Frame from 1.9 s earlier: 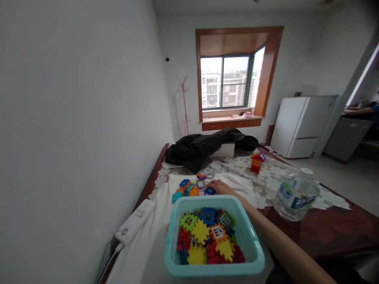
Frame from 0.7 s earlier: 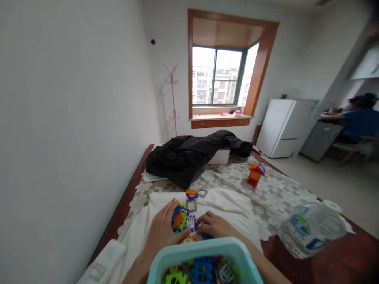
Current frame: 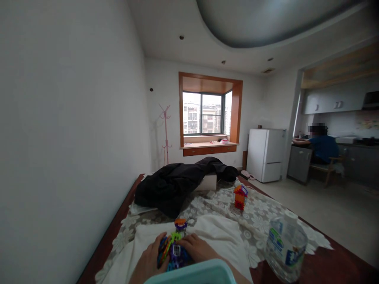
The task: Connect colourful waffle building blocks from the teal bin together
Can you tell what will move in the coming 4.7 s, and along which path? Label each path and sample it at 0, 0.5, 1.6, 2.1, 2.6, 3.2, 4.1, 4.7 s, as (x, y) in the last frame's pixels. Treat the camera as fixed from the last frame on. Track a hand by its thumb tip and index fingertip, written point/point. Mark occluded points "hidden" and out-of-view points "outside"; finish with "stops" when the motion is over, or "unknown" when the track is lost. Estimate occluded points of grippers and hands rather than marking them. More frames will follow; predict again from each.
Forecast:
bunch of green and blue blocks: (164, 248) (162, 246) (157, 255) hidden hidden hidden hidden hidden
bunch of blue and yellow blocks: (184, 255) (181, 256) (211, 256) hidden hidden hidden hidden hidden
left hand: (166, 254)/(165, 237) (166, 245)/(162, 239) (158, 252)/(159, 242) (151, 249)/(162, 266) (172, 264)/(172, 244) (171, 266)/(172, 256) (170, 260)/(170, 240) (172, 264)/(179, 252)
right hand: (183, 262)/(174, 247) (179, 267)/(173, 255) (213, 265)/(201, 255) (212, 230)/(196, 230) (185, 263)/(179, 245) (184, 268)/(178, 248) (188, 249)/(184, 238) (183, 268)/(175, 250)

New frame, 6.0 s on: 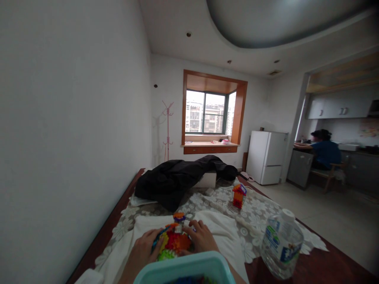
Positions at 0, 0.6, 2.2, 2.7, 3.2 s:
bunch of teal and blue blocks: (158, 239) (154, 238) (162, 247) (162, 247) (168, 248)
left hand: (161, 237)/(164, 230) (156, 238)/(158, 228) (160, 255)/(170, 239) (159, 257)/(168, 237) (170, 255)/(174, 238)
right hand: (183, 257)/(181, 232) (189, 246)/(184, 236) (192, 247)/(182, 232) (192, 250)/(179, 236) (187, 253)/(176, 241)

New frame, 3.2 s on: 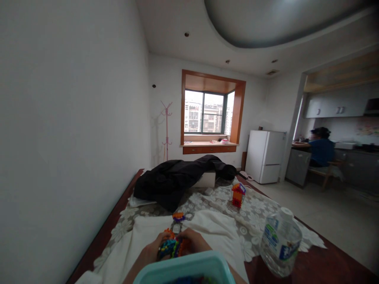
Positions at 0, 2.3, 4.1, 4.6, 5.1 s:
bunch of teal and blue blocks: (168, 248) (164, 256) (164, 281) stops
left hand: (170, 255)/(174, 239) (154, 261)/(165, 245) (159, 263)/(163, 239) (161, 262)/(164, 234) (157, 261)/(161, 238)
right hand: (187, 253)/(175, 241) (182, 249)/(179, 233) (175, 258)/(168, 246) (179, 258)/(179, 229) (184, 254)/(182, 238)

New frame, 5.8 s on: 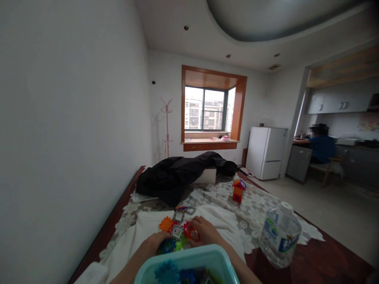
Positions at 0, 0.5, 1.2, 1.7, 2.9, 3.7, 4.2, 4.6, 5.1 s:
bunch of blue, green and orange blocks: (168, 246) (170, 245) (173, 244) (173, 242) hidden (159, 243) (159, 242) (153, 242) (148, 246)
right hand: (191, 244)/(187, 232) (191, 245)/(187, 236) (190, 244)/(183, 232) (188, 247)/(182, 230) (232, 247)/(200, 232) (178, 249)/(177, 237) (177, 253)/(175, 229) (178, 250)/(175, 227) (180, 255)/(176, 225)

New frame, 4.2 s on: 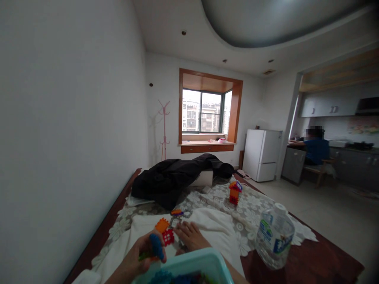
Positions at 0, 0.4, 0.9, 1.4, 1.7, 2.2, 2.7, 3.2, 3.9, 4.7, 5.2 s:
red waffle block: (168, 237) (168, 237) (168, 237) (168, 237) (168, 237) (168, 237) (168, 237) (164, 244) (164, 252) stops
orange waffle block: (162, 226) (162, 226) (162, 226) (162, 226) (162, 226) (162, 226) (162, 226) (162, 226) (162, 226) (163, 240) (167, 239)
bunch of blue, green and orange blocks: (154, 247) (149, 246) (143, 251) (144, 258) (142, 261) (134, 268) hidden hidden hidden hidden hidden
grey window blocks: hidden hidden hidden (173, 230) (176, 239) (178, 241) (181, 240) hidden hidden hidden hidden
left hand: (147, 263)/(159, 249) (151, 243)/(150, 249) (146, 244)/(145, 252) (144, 257)/(145, 260) (153, 262)/(160, 272) (140, 248)/(147, 253) (131, 271)/(150, 258) (164, 242)/(167, 238) (167, 258)/(172, 248) (160, 270)/(166, 239) outside/(159, 255)
right hand: (173, 258)/(171, 233) (174, 254)/(171, 231) (177, 259)/(173, 229) (175, 257)/(170, 231) (174, 256)/(170, 236) (176, 255)/(173, 238) (178, 251)/(174, 238) (186, 226)/(188, 221) (214, 223)/(194, 240) (175, 247)/(167, 235) (175, 245)/(166, 231)

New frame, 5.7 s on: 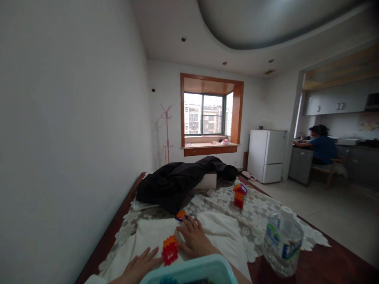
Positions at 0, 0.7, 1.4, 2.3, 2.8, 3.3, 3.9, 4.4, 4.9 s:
orange and purple block piece: (182, 215) (182, 215) (182, 215) (182, 215) (180, 216) (176, 224) (175, 228) (174, 230) (168, 237)
red waffle block: (170, 252) (170, 252) (172, 242) (173, 246) (172, 252) (171, 250) (169, 247) (169, 244) (167, 248)
orange waffle block: (170, 242) (170, 242) hidden hidden (179, 247) (179, 246) (179, 245) (178, 244) hidden
right hand: (182, 245)/(175, 229) (185, 234)/(182, 218) (186, 243)/(174, 241) (186, 236)/(177, 233) (188, 232)/(177, 217) (189, 235)/(175, 224) (191, 236)/(176, 227) (185, 231)/(174, 232) (176, 248)/(165, 249)

